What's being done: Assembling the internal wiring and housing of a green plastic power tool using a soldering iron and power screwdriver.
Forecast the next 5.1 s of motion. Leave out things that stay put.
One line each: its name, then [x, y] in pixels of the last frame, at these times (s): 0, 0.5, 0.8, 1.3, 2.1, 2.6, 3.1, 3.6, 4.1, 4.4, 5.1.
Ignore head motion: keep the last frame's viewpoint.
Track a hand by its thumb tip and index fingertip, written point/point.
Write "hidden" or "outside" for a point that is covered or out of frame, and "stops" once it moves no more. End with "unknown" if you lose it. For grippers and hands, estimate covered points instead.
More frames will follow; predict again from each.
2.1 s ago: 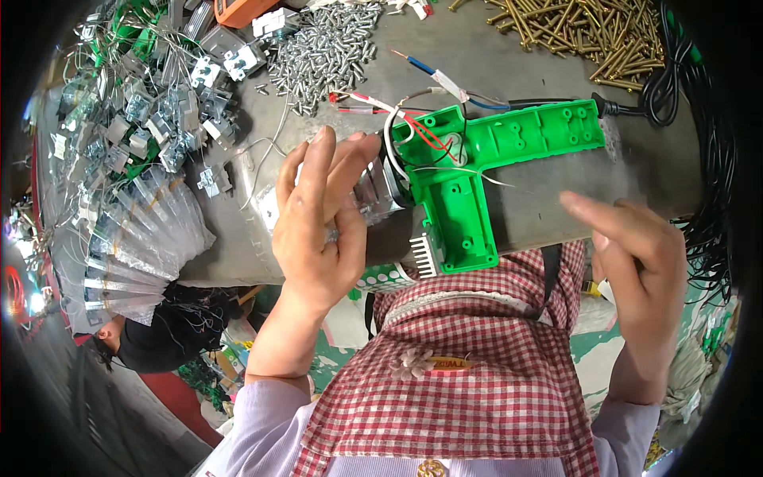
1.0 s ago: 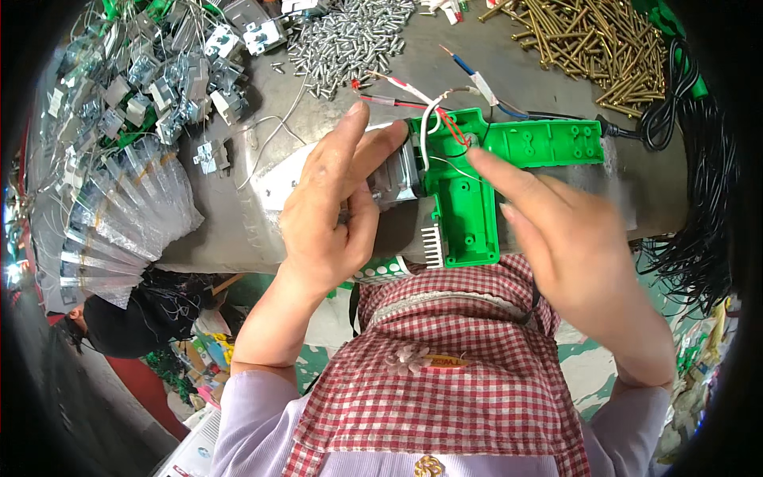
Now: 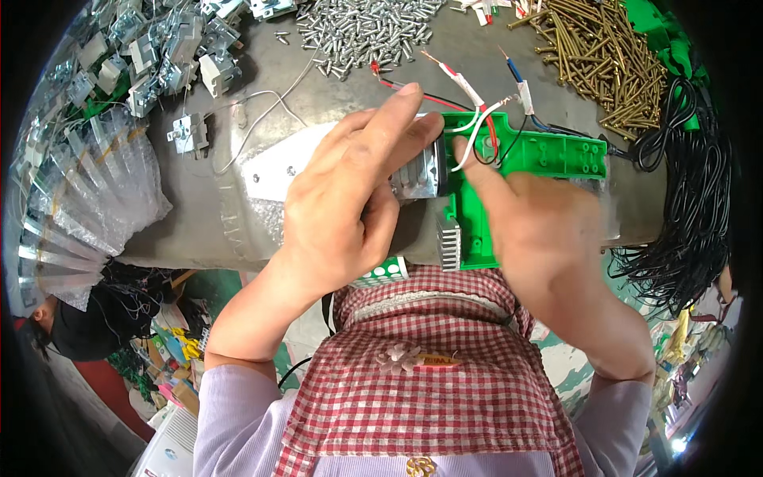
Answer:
metal and white ceramic thermostat: hidden hidden [513, 261] [503, 248] [479, 212] [479, 226] stops
thin solder wire: [280, 99] [280, 99] [280, 99] [280, 99] [286, 79] [358, 61] [406, 39] [433, 6] [450, 19] [455, 21] [464, 56]
left hand: [370, 178]/[409, 87] [395, 186]/[397, 122] [461, 263]/[496, 221] [458, 260]/[511, 181] [282, 106]/[285, 90] [327, 73]/[325, 53] [364, 41]/[364, 21] [403, 23]/[400, 3] [411, 21]/[407, 6] [408, 19]/[412, 1] [415, 52]/[427, 27]
right hand: [498, 203]/[460, 152] [495, 237]/[488, 169] [530, 280]/[528, 272] [496, 262]/[503, 216] [489, 202]/[497, 163] [503, 100]/[457, 9] unknown

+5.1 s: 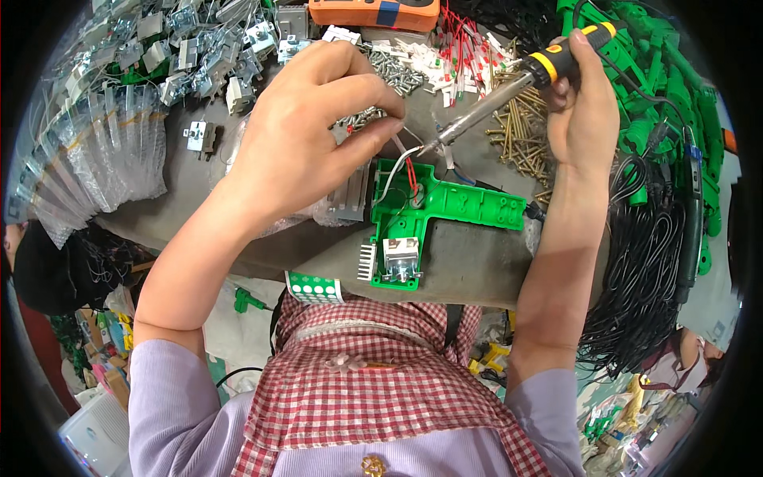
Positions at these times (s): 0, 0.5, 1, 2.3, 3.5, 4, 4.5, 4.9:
yellow and black soldering iron: [539, 69] [537, 62] [537, 53] [499, 31] [568, 174] [537, 181] [532, 166] [524, 172]
thin solder wire: [410, 131] [406, 135] [407, 136] [364, 112] [377, 223] [384, 229] [340, 235] [348, 272]
left hand: [378, 123]/[389, 106] [377, 130]/[387, 113] [381, 131]/[389, 117] [352, 111]/[351, 98] [353, 224]/[355, 212] [361, 230]/[363, 219] [333, 200]/[323, 189] [348, 159]/[367, 132]
right hand: [582, 39]/[565, 44] [577, 30]/[560, 32] [576, 20]/[557, 24] outside/[518, 12] [616, 156]/[589, 143] [594, 155]/[564, 153] [583, 130]/[556, 132] [574, 140]/[551, 138]

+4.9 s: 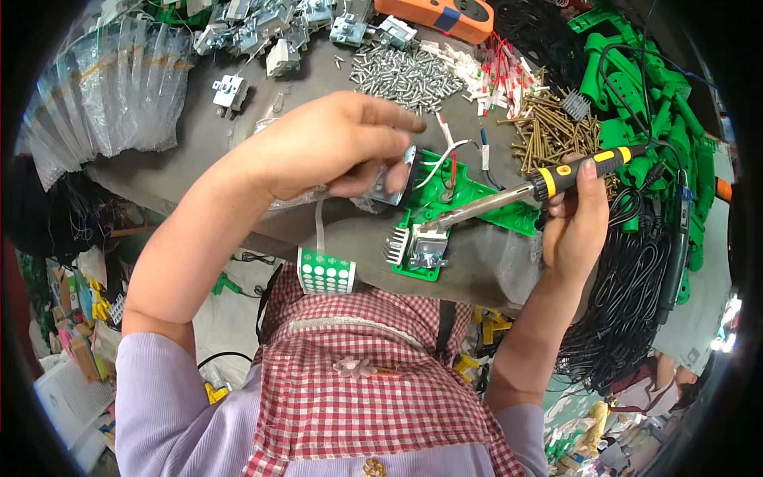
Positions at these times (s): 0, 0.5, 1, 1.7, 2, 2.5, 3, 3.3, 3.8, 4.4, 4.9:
yellow and black soldering iron: [544, 184] [539, 180] [542, 176] [548, 181] [551, 184] [550, 188] [551, 190] [559, 197] stops
red wire with white sleeve: [448, 134] [447, 132] [423, 193] [432, 195] [433, 194] [431, 199] stops
left hand: [396, 139]/[408, 120] [418, 133]/[441, 129] [427, 191]/[433, 188] [424, 198]/[436, 180] [424, 204]/[437, 184] [422, 208]/[434, 190] stops
right hand: [591, 163]/[570, 158] [587, 161]/[565, 155] [587, 156]/[564, 155] [593, 166]/[572, 160] [601, 170]/[578, 161] [599, 173]/[577, 166] [600, 178]/[578, 170] [603, 186]/[583, 178] stops

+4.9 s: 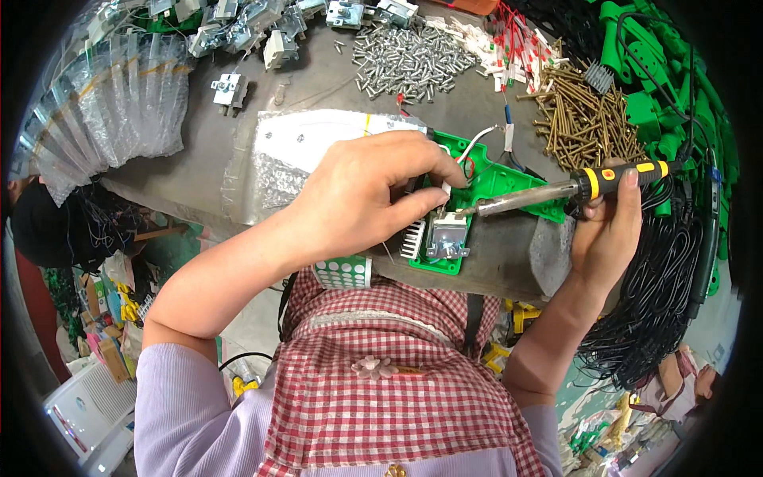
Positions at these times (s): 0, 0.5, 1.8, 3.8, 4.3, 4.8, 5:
yellow and black soldering iron: [587, 184] [587, 183] [587, 182] [585, 180] [584, 187] [636, 188] [673, 89]
thin solder wire: [389, 253] [389, 253] [447, 208] hidden hidden hidden hidden
blue wire with white sleeve: [509, 137] [509, 137] [509, 137] [483, 164] [479, 167] [481, 166] [468, 178]
left hand: [435, 197]/[452, 180] [436, 199]/[450, 181] [413, 205]/[431, 194] [444, 187]/[463, 178] [445, 194]/[457, 185] [445, 195]/[455, 186] [441, 211]/[448, 200]
right hand: [635, 174]/[610, 158] [635, 175]/[609, 158] [634, 169]/[611, 160] [631, 166]/[609, 163] [628, 176]/[609, 170] [677, 191]/[658, 174] [689, 120]/[683, 104]

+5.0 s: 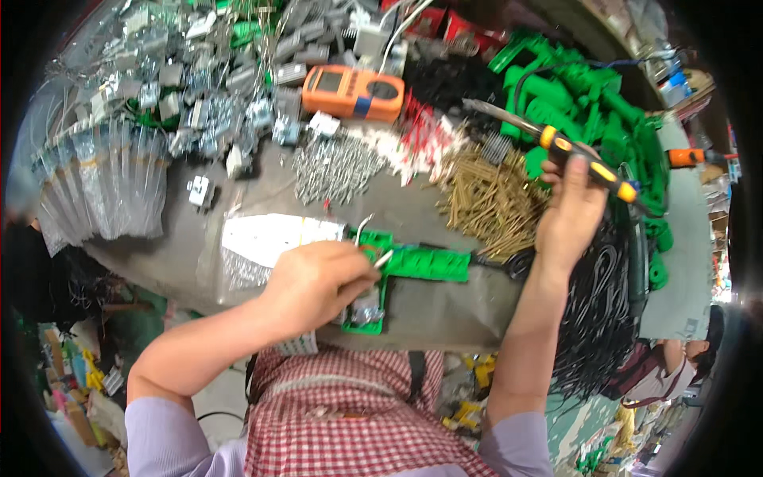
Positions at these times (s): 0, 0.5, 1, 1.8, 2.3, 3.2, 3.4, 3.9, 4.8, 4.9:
yellow and black soldering iron: [551, 140] [502, 71] stops
white insulating sleeve: hidden [452, 128] [386, 215] [400, 214] [390, 222] [410, 229] [413, 237] [396, 244] [391, 244] [387, 240]
left hand: [365, 286]/[368, 277] [370, 288]/[373, 278] [366, 284]/[373, 274] [365, 276]/[373, 268] [364, 275]/[372, 267] [380, 259]/[382, 239] [388, 237]/[392, 226] [386, 250]/[383, 235] [382, 251]/[377, 233] [375, 242]/[367, 232]
right hand: [578, 157]/[575, 144] [462, 90]/[453, 98] [396, 224]/[393, 218] [412, 209]/[408, 203] [403, 214]/[406, 208] [416, 234]/[420, 225] [418, 241]/[420, 231] [402, 245]/[401, 238] stops

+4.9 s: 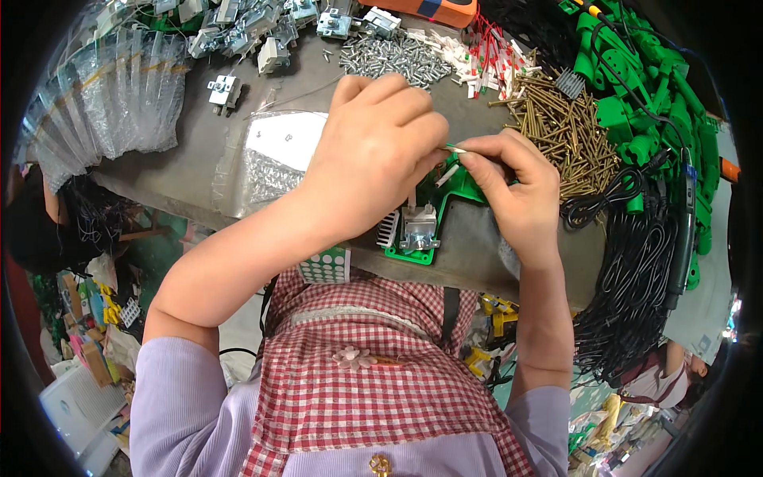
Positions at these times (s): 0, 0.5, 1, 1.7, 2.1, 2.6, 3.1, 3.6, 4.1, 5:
green tool housing with metal heating plate: [439, 185] [439, 185] [436, 175] [432, 168] [434, 169] [434, 169] [431, 169] [428, 173] [430, 174] [442, 177]
metal and white ceramic thermostat: [418, 230] [418, 230] [420, 226] [414, 220] [412, 222] [409, 218] [403, 219] [406, 227] [413, 224] hidden
black power cord: hidden hidden [556, 205] [556, 205] [556, 205] [556, 205] [556, 205] [556, 205] [543, 190] [532, 215]
blue wire with white sleeve: [447, 175] [450, 168] [449, 172] [442, 176] [432, 184] [432, 194] [435, 203] [443, 206] [443, 206] hidden
white insulating sleeve: [457, 150] [460, 122] stops
left hand: [437, 153]/[431, 138] [397, 186]/[418, 179] [394, 187]/[409, 181] [415, 179]/[433, 171] [408, 178]/[425, 164] [409, 187]/[419, 178] [414, 195]/[421, 190] [409, 215]/[433, 173] [333, 109]/[337, 77] [440, 245]/[482, 210]
right hand: [465, 160]/[465, 148] [488, 167]/[497, 135] [405, 251]/[437, 206] [403, 249]/[434, 207] [405, 249]/[435, 206] [403, 248]/[433, 206] [402, 248]/[433, 208] [491, 236]/[509, 212] [532, 198]/[539, 179] [531, 224]/[533, 210]

